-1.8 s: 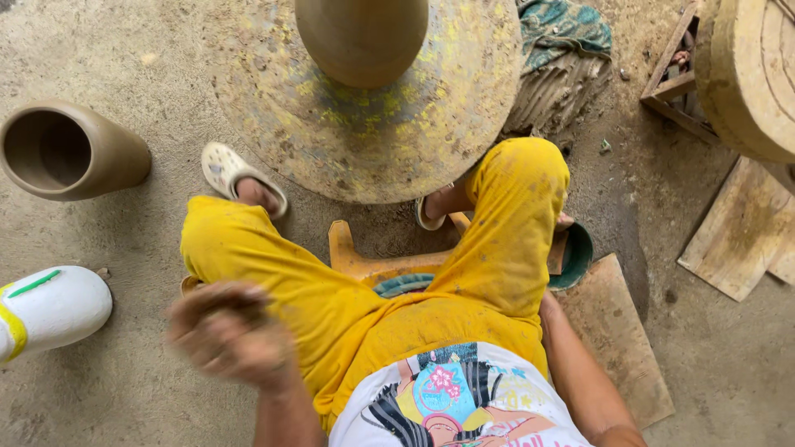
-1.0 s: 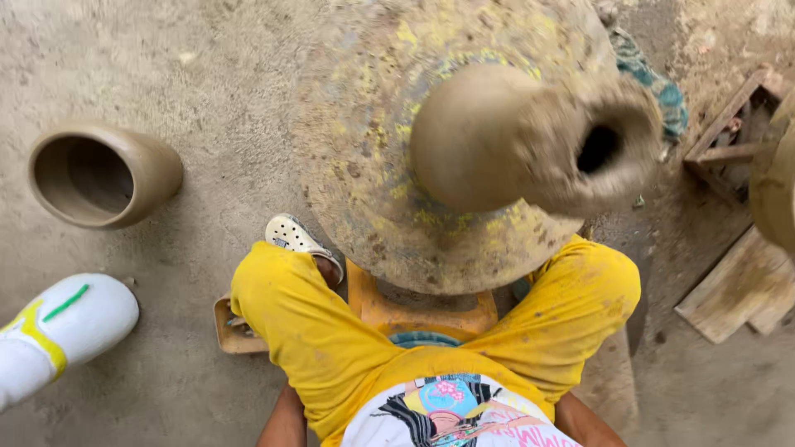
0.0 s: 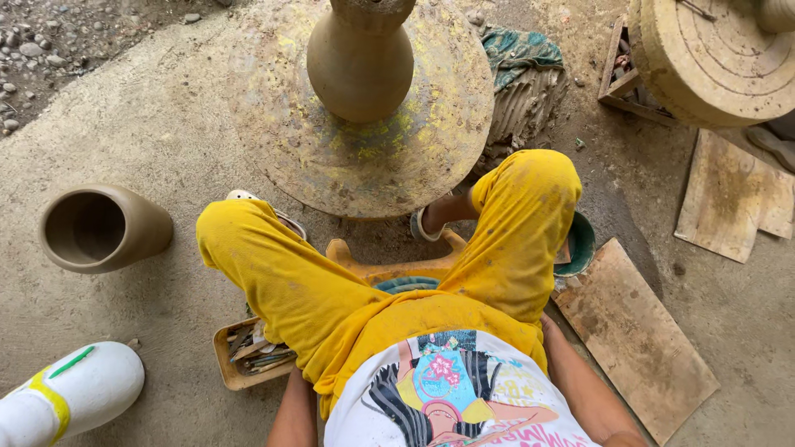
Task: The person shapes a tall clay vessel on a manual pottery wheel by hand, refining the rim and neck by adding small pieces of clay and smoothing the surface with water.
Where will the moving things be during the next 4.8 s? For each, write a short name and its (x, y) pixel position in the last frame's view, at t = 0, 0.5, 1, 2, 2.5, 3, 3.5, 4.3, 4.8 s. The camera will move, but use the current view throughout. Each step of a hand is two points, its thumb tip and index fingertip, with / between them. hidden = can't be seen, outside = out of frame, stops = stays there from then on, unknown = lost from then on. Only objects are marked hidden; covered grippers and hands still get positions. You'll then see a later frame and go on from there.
tall clay vessel: (361, 52) (361, 52) (361, 52) (361, 52) (397, 16) (391, 16) (390, 18) (390, 17) (401, 18)
round pottery wheel: (360, 97) (360, 97) (360, 97) (360, 97) (360, 97) (360, 97) (360, 97) (377, 96) (379, 96)
orange plastic stool: (397, 271) (399, 267) (409, 287) (396, 260) stops
left hand: (328, 274)/(331, 282) (318, 280)/(319, 287) (284, 299)/(282, 305) (357, 119)/(309, 78) outside outside outside (296, 151)/(274, 182) (413, 213)/(414, 231)
right hand: (505, 274)/(497, 272) (505, 267)/(499, 265) (495, 272)/(492, 273) (539, 45)/(513, 27) outside outside outside outside outside

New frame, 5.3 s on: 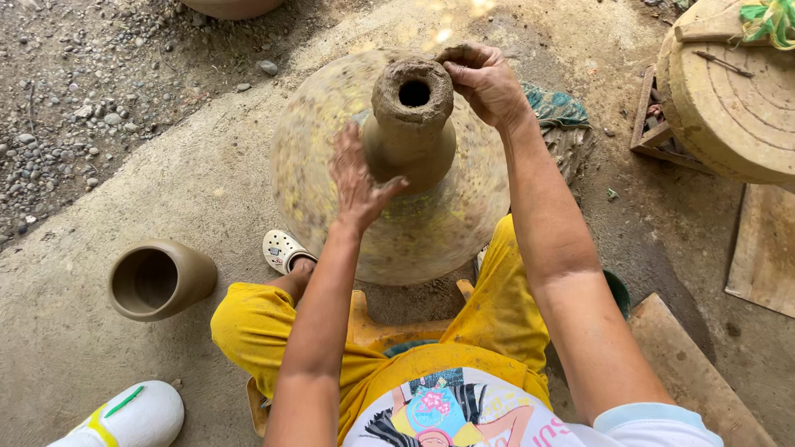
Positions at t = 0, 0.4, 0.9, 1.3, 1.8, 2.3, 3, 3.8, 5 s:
tall clay vessel: (410, 127) (406, 108) (396, 114) (394, 121) (393, 124) (394, 122) (385, 134) (397, 124) (397, 124)
round pottery wheel: (395, 169) (395, 169) (395, 169) (393, 167) (392, 168) (395, 169) (391, 164) (391, 164) (359, 143)
small lump of clay: (455, 55) (454, 51) (472, 121) (460, 51) (439, 68) (464, 31) hidden hidden hidden
small green bucket: (616, 294) (616, 294) (616, 294) (616, 294) (616, 294) (616, 294) (616, 294) (616, 294) (556, 311)
left hand: (411, 178)/(353, 125) (429, 156)/(362, 127) (370, 186)/(317, 168) (362, 218)/(325, 202) (408, 239)/(372, 223) (452, 267)/(423, 235) (402, 219)/(372, 198) (396, 169)/(335, 94) (350, 239)/(305, 229)
right hand: (448, 68)/(444, 57) (447, 63)/(442, 53) (452, 135)/(460, 127) (463, 53)/(456, 47) (434, 68)/(433, 68) (447, 48)/(450, 38) (390, 62)/(391, 35) (503, 84)/(520, 36) (513, 341)/(507, 337)

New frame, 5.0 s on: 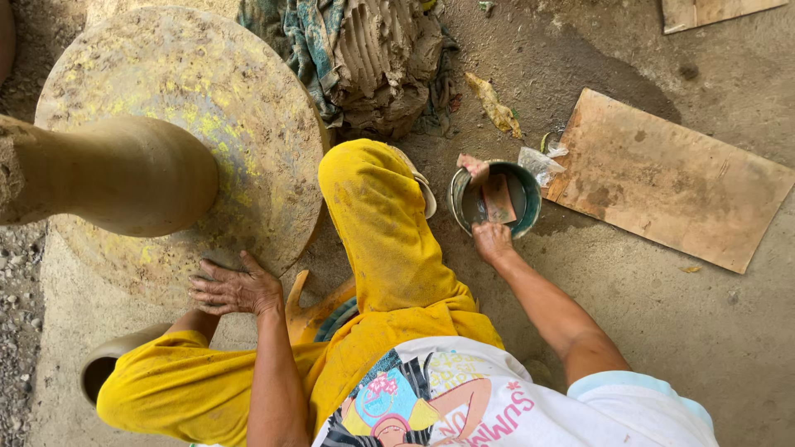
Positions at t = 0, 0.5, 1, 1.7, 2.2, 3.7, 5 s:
tall clay vessel: (106, 174) (106, 174) (106, 174) (106, 174) (70, 198) (145, 128) (139, 148)
round pottery wheel: (180, 155) (174, 154) (187, 158) (205, 164) (232, 152) (214, 158) (186, 167)
small green bucket: (494, 200) (496, 232) stops
left hand: (242, 252)/(200, 264) (237, 252)/(193, 265) (243, 252)/(199, 264) (227, 250)/(177, 258) (165, 231)/(144, 247) (371, 254)/(377, 238) (159, 240)/(140, 264)
right hand: (482, 237)/(477, 235) (477, 203)/(487, 195) (486, 217)/(495, 206) (503, 225)/(511, 218) (102, 220)/(29, 161) (73, 51)/(45, 20) (73, 78)/(28, 36)

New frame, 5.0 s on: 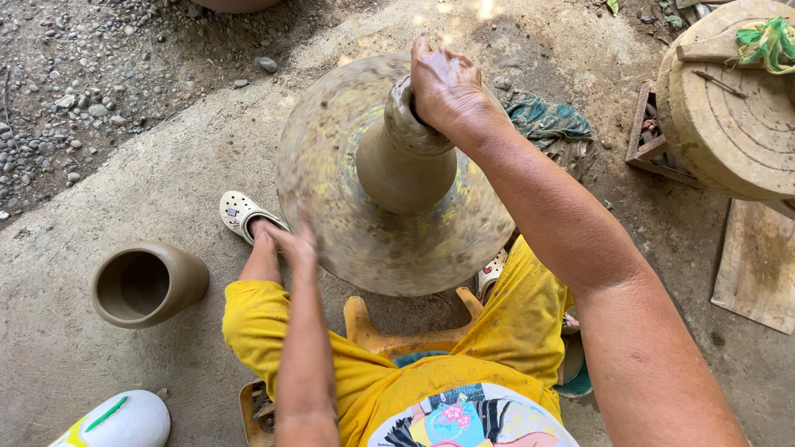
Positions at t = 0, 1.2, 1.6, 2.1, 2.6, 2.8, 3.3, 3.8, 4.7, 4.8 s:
tall clay vessel: (406, 149) (414, 136) (404, 143) (413, 148) (422, 140) (418, 135) (406, 135) (408, 145) (419, 138) (416, 133)
left hand: (301, 209)/(262, 216) (376, 284)/(367, 289) (457, 316)/(451, 305) (460, 315)/(454, 305) (461, 320)/(455, 307) (462, 323)/(459, 311) (463, 321)/(461, 308) (462, 321)/(455, 302) (307, 202)/(258, 212) (327, 244)/(307, 257)
right hand: (430, 92)/(431, 58) (439, 86)/(440, 53) (430, 86)/(429, 53) (434, 95)/(435, 57) (442, 89)/(445, 53) (442, 85)/(444, 47) (436, 83)/(438, 46) (432, 90)/(436, 56) (444, 93)/(444, 54) (444, 87)/(443, 49)

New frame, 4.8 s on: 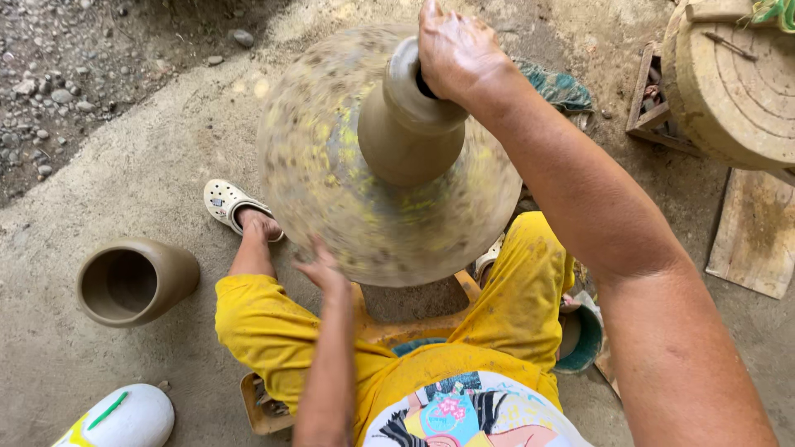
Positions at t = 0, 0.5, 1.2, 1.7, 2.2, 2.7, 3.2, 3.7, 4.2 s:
left hand: (319, 237)/(299, 249) (463, 299)/(457, 290) (464, 297)/(458, 290) (463, 304)/(457, 295) (356, 245)/(349, 233) (315, 253)/(286, 251) (438, 297)/(379, 283) (310, 230)/(256, 221) (321, 220)/(279, 203)
right hand: (442, 67)/(441, 24) (440, 70)/(440, 22) (443, 73)/(441, 23) (450, 66)/(450, 17) (565, 25)/(566, 33) (635, 131)/(624, 125) (610, 143)/(609, 126) (579, 148)/(578, 138) (506, 148)/(499, 134)

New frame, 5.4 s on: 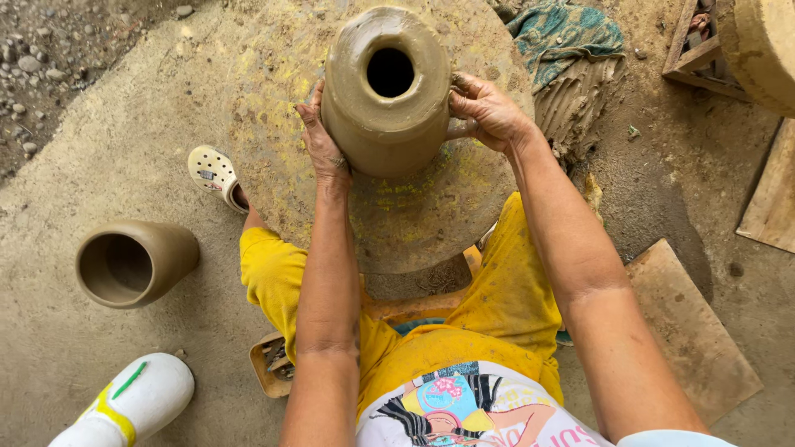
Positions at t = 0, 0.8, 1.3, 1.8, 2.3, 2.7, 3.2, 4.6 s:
tall clay vessel: (386, 97) (410, 91) stops
small pink cloth: (589, 279) (589, 279) (579, 253) (562, 245) (672, 295) (575, 284) (551, 287) hidden
left hand: (298, 107)/(322, 82) (431, 250)/(434, 229) (453, 271)/(453, 246) (462, 280)/(459, 253) (473, 278)/(473, 253) (466, 282)/(465, 256) (457, 282)/(455, 258) (453, 283)/(451, 255)
right hand: (449, 93)/(433, 73) (603, 269)/(603, 272) (556, 246)/(566, 225) (518, 241)/(525, 244) (611, 294)/(613, 278) (526, 280)/(529, 265) (524, 270)/(525, 263) (531, 263)/(527, 263)

